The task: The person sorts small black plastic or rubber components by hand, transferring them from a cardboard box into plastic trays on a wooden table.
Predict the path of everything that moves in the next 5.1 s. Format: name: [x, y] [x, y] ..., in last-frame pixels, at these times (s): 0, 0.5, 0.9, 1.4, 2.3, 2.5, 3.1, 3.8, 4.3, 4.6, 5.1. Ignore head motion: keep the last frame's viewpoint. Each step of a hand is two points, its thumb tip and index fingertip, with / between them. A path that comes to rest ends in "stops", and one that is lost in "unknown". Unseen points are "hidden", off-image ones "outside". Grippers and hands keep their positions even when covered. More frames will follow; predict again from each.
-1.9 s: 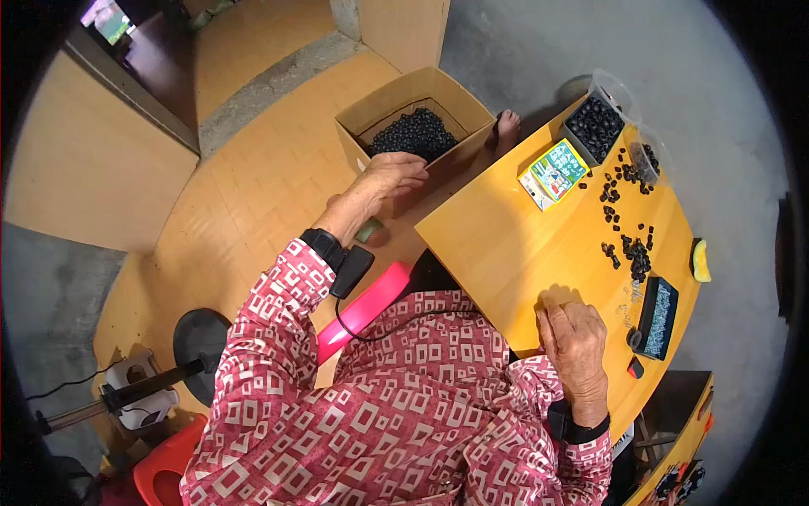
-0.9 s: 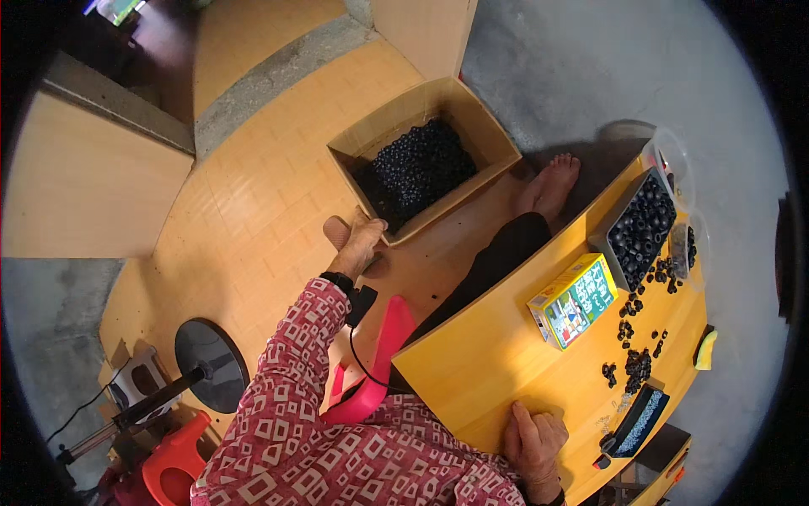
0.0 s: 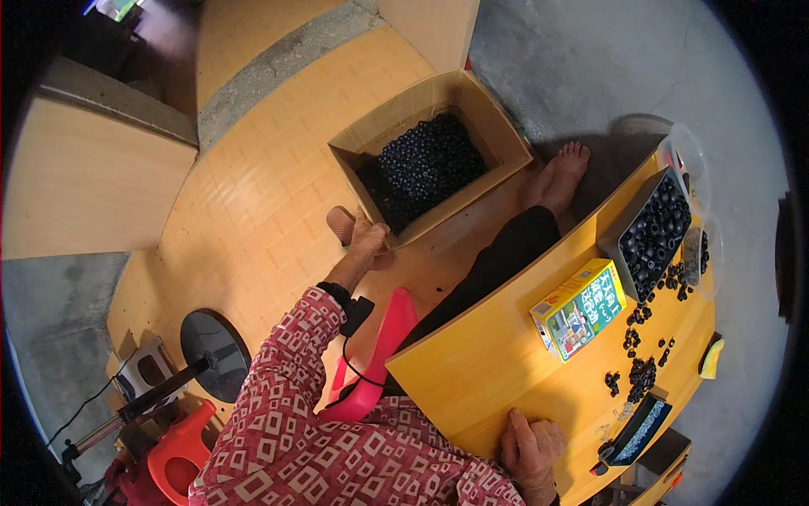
open cardboard box of black parts: [429, 157] [447, 172] [459, 167] [466, 166] stops
left hand: [384, 229]/[370, 209] [397, 239]/[383, 212] [419, 236]/[416, 238] [405, 235]/[393, 229] [461, 416]/[486, 385] [496, 413]/[512, 384] [520, 418]/[545, 394] [523, 434]/[540, 413] [521, 434]/[537, 414] [526, 439]/[544, 419] [537, 429]/[551, 412]
right hand: [516, 425]/[515, 412] [511, 426]/[515, 409] [512, 429]/[513, 413] [512, 423]/[514, 410] [513, 413]/[517, 406] [512, 411]/[517, 404] [593, 402]/[611, 385] [604, 313]/[610, 304] [611, 341]/[618, 327] [599, 375]/[606, 366] [588, 380]/[595, 365]

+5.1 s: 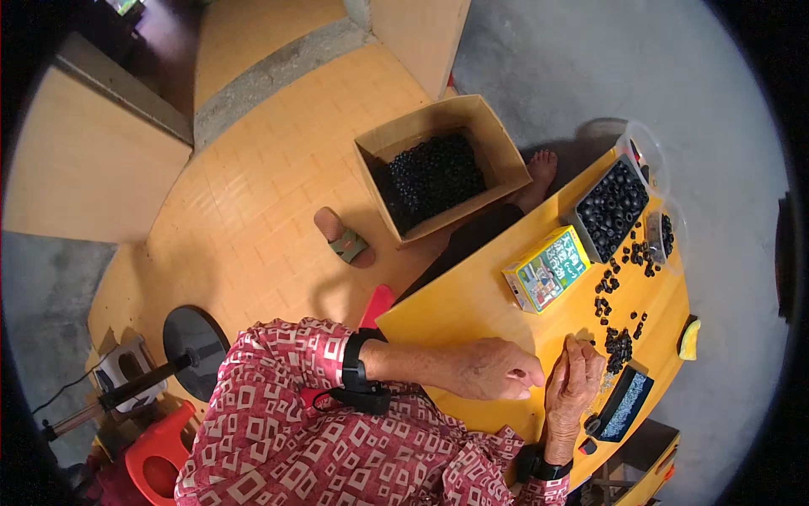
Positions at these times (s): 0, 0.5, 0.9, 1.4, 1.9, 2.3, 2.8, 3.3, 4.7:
left hand: [520, 396]/[532, 383] [535, 414]/[542, 405] [537, 434]/[547, 423] [528, 460]/[539, 450] [526, 422]/[532, 415] [521, 389]/[525, 381] [521, 382]/[524, 378] [518, 385]/[524, 381] [518, 391]/[523, 385]
right hand: [566, 354]/[571, 337] [577, 354]/[580, 338] [575, 344]/[579, 330] [591, 341]/[597, 321] [620, 344]/[629, 334] [643, 418]/[651, 411] [634, 413]/[637, 407] [559, 375]/[565, 366] [601, 297]/[604, 285]

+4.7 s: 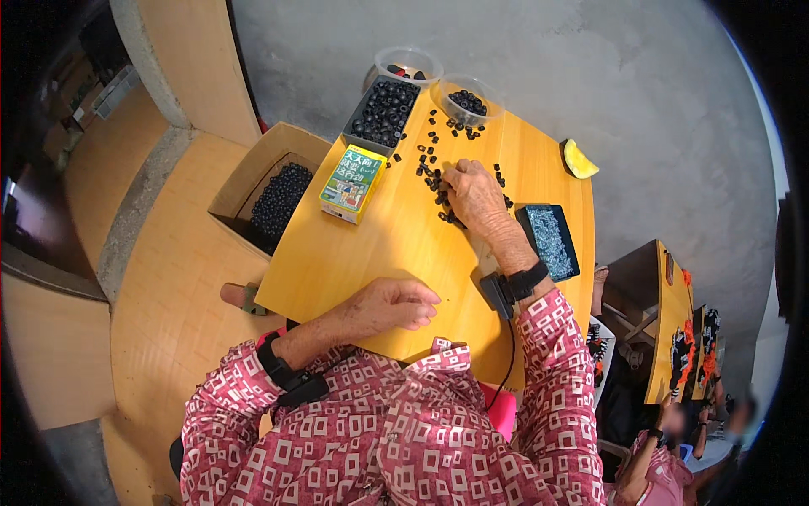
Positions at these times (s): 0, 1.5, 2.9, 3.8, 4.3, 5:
round black plastic shell: hidden [434, 275] [426, 296] [410, 286] stops
left hand: [428, 310]/[436, 303] [427, 278]/[430, 270] [421, 292]/[423, 285] [409, 290]/[413, 279] stops
right hand: [454, 188]/[449, 178] [429, 281]/[430, 269] [431, 306]/[436, 290] [562, 250]/[563, 244] [498, 249]/[500, 244] [496, 235]/[497, 231]

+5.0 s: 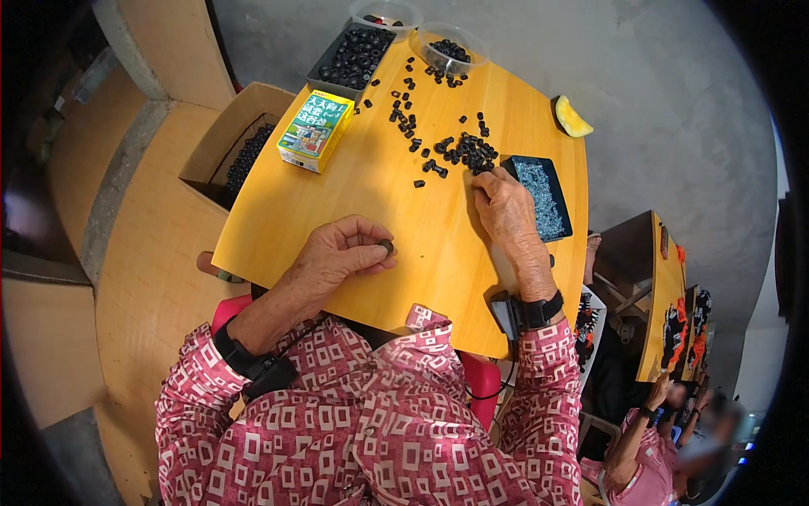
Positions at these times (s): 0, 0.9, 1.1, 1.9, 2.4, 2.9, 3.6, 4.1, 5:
round black plastic shell: [386, 247] [406, 258] [412, 264] [407, 263] [398, 252] [386, 230] [387, 234] [393, 241] [402, 253]
small black plastic plunger: [418, 183] [418, 183] [418, 183] [418, 183] [409, 209] [397, 240] [399, 247] [406, 253] [420, 261]
left hand: [382, 251]/[386, 238] [399, 259]/[408, 247] [403, 268]/[413, 252] [402, 266]/[410, 252] [393, 255]/[400, 244] [379, 233]/[385, 222] [387, 247]/[385, 227] [392, 258]/[392, 234] [396, 261]/[406, 244]
right hand: [478, 189]/[480, 185] [435, 272]/[437, 258] [429, 275]/[429, 262] [421, 278]/[419, 263] [424, 189]/[420, 175] [405, 249]/[404, 234] [403, 258]/[408, 239] [412, 263]/[416, 246] [428, 270]/[430, 256]

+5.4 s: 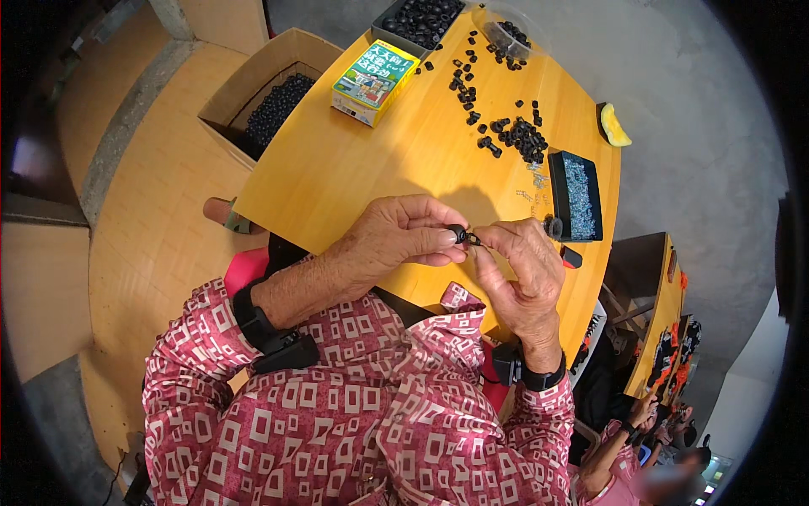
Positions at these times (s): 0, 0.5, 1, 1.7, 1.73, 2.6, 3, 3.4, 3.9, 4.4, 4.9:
round black plastic shell: [456, 234] [453, 237] [449, 247] [453, 246] [453, 246] [459, 249] [455, 245] [458, 252] [456, 248] [462, 241] [464, 243]
small black plastic plunger: [473, 239] [464, 241] [457, 251] [462, 252] [463, 252] [469, 253] [464, 247] [467, 254] [463, 249] [469, 240] [470, 245]
left hand: [452, 236]/[461, 225] [450, 240]/[456, 226] [447, 247]/[453, 237] [448, 254]/[458, 239] [448, 253]/[458, 238] [456, 256]/[461, 244] [451, 250]/[457, 239] [453, 261]/[457, 248] [453, 252]/[458, 244] [455, 250]/[460, 248] [454, 253]/[452, 249]
right hand: [478, 248]/[483, 234] [471, 252]/[473, 233] [471, 263]/[466, 242] [463, 265]/[464, 245] [464, 265]/[465, 244] [471, 260]/[473, 248] [464, 260]/[468, 239] [472, 263]/[474, 246] [455, 263]/[469, 238] [452, 263]/[475, 236] [460, 256]/[478, 237]

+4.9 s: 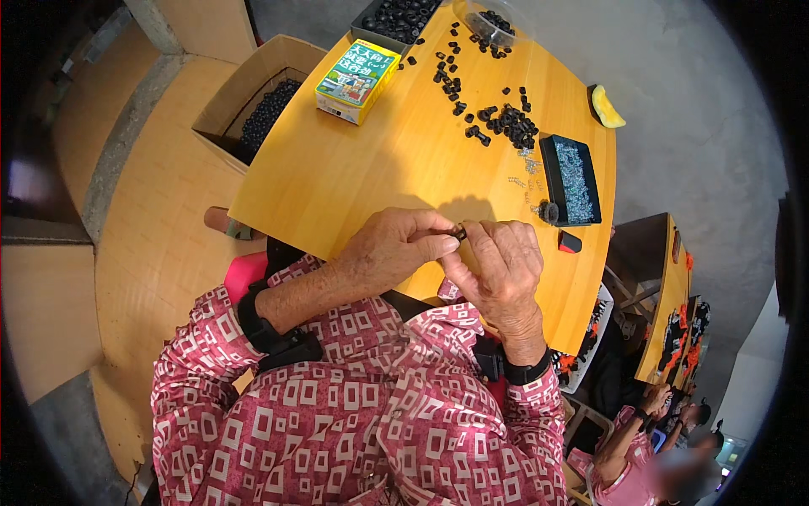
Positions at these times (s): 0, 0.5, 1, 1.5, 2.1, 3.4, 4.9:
round black plastic shell: [456, 233] [451, 240] [449, 237] [446, 239] [452, 236] [436, 235] [446, 250]
small black plastic plunger: [461, 234] [456, 240] [453, 237] [455, 237] [457, 237] hidden [451, 253]
left hand: [447, 244]/[446, 240] [443, 249]/[439, 252] [440, 248]/[437, 248] [438, 248]/[425, 250] [443, 243]/[437, 247] [434, 248]/[427, 236] [440, 259]/[432, 254]
right hand: [453, 246]/[470, 225] [448, 248]/[464, 243] [445, 242]/[467, 252] [444, 245]/[465, 255] [443, 241]/[468, 247] [435, 247]/[457, 242] [440, 258]/[466, 254]

